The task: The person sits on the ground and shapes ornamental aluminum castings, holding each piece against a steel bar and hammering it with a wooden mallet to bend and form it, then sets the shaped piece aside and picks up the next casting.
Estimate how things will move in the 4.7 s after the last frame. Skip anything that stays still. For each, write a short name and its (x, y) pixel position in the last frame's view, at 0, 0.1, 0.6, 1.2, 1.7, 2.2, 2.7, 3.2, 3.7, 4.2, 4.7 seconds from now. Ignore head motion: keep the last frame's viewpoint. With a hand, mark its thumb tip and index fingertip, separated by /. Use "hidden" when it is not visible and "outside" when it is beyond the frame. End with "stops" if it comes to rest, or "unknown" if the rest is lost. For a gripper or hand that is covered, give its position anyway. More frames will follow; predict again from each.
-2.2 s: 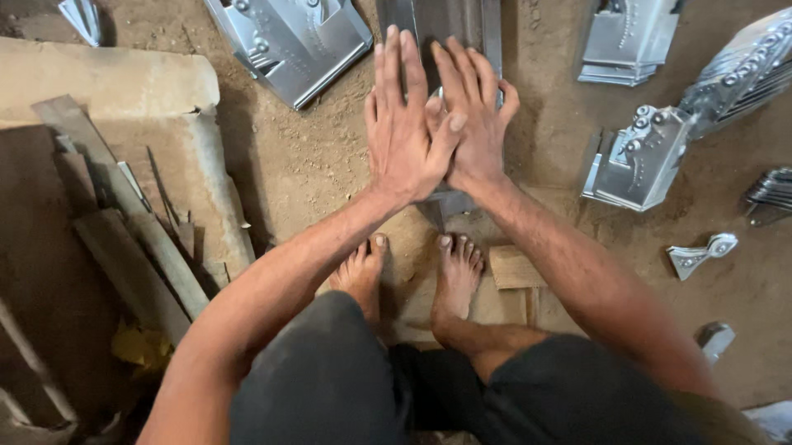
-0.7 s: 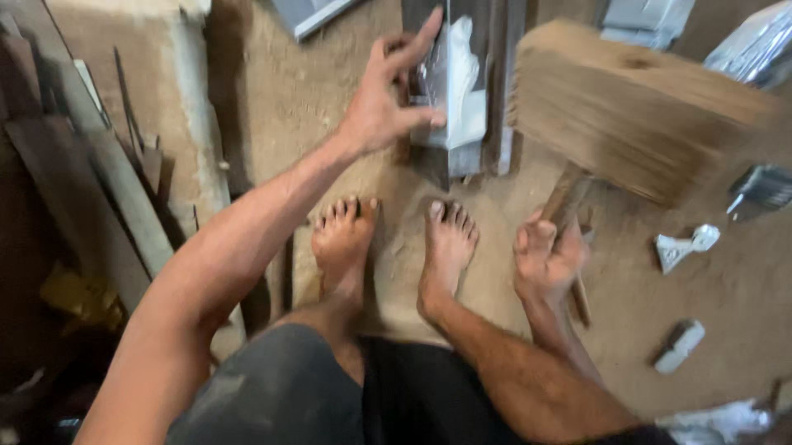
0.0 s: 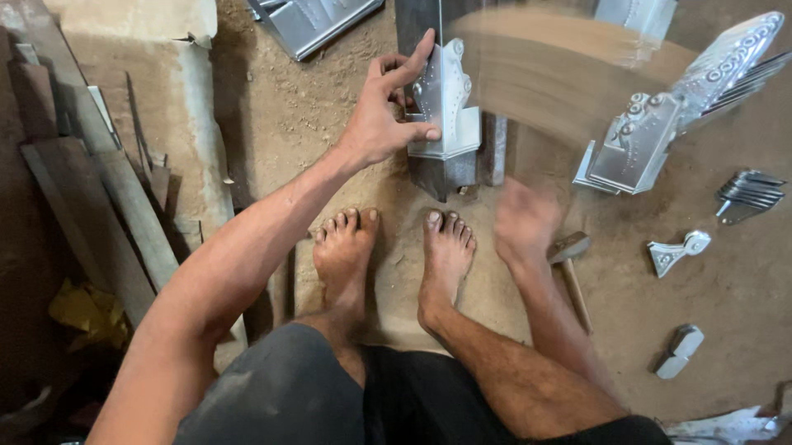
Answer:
wooden mallet: (561, 89) (573, 53) (630, 151) (503, 124) (682, 224) (511, 248) stops
ornamental aluminum casting: (444, 105) (444, 104) (444, 112) (437, 120) (443, 113) (437, 113) (441, 116) outside outside stops
ornamental aluminum casting: (316, 17) (316, 17) (316, 17) (316, 17) (316, 17) (316, 17) outside outside (439, 112) stops
left hand: (429, 142)/(423, 43) (432, 142)/(425, 40) (465, 165)/(503, 114) (441, 148)/(423, 63) (436, 144)/(421, 63) (408, 105)/(380, 20) (308, 11)/outside outside (418, 86)/(400, 21) (418, 148)/(403, 107) (419, 144)/(404, 111)
right hand: (513, 172)/(510, 187) (531, 167)/(518, 185) (567, 230)/(542, 243) (504, 214)/(511, 228) (529, 235)/(520, 242) (508, 309)/(516, 302) (405, 113)/(389, 108) outside (457, 156)/(459, 137) (461, 147)/(462, 133) (434, 68)/(468, 5)

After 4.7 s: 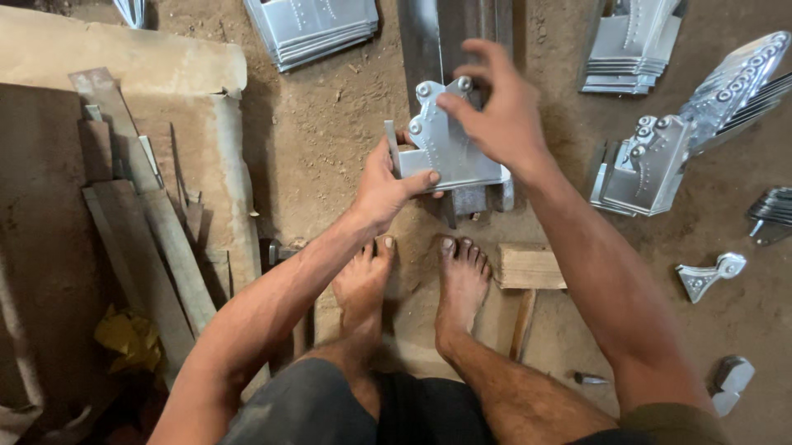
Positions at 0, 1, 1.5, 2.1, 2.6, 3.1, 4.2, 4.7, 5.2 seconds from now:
wooden mallet: (530, 273) (530, 273) (530, 273) (555, 266) (557, 122) (580, 102) (611, 192) (669, 206) (523, 149)
ornamental aluminum casting: (448, 142) (463, 84) (457, 137) (448, 141) stops
left hand: (434, 174)/(418, 144) (471, 115)/(411, 52) (448, 93)/(411, 38) (451, 170)/(432, 79) (448, 175)/(431, 81) (445, 172)/(430, 83) (467, 182)/(530, 150) (445, 161)/(428, 98) (446, 157)/(429, 92)
right hand: (444, 104)/(473, 47) (438, 98)/(455, 53) (460, 101)/(490, 50) (538, 326)/(561, 316) (541, 222)/(529, 229) (524, 208)/(531, 216) (568, 266)/(548, 281) (569, 276)/(554, 268) (519, 239)/(531, 251)

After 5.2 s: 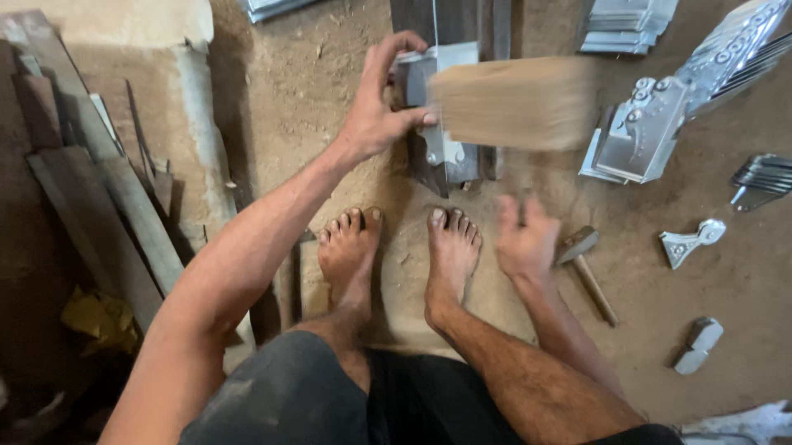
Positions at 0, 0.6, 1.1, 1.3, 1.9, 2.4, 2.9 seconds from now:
wooden mallet: (514, 114) (562, 223) (524, 236) stops
ornamental aluminum casting: (436, 99) (438, 99) (443, 100) (437, 104) (637, 105) (643, 116) (643, 116)
ornamental aluminum casting: outside outside outside outside outside (496, 103) (437, 106)
left hand: (436, 120)/(418, 48) (427, 113)/(407, 34) outside outside outside (449, 77)/(444, 45) (398, 106)/(385, 74)
right hand: (508, 207)/(519, 219) (527, 293)/(526, 297) (407, 115)/(358, 96) (408, 84)/(388, 80) (610, 116)/(677, 107) (578, 154)/(623, 130) (458, 143)/(461, 130)

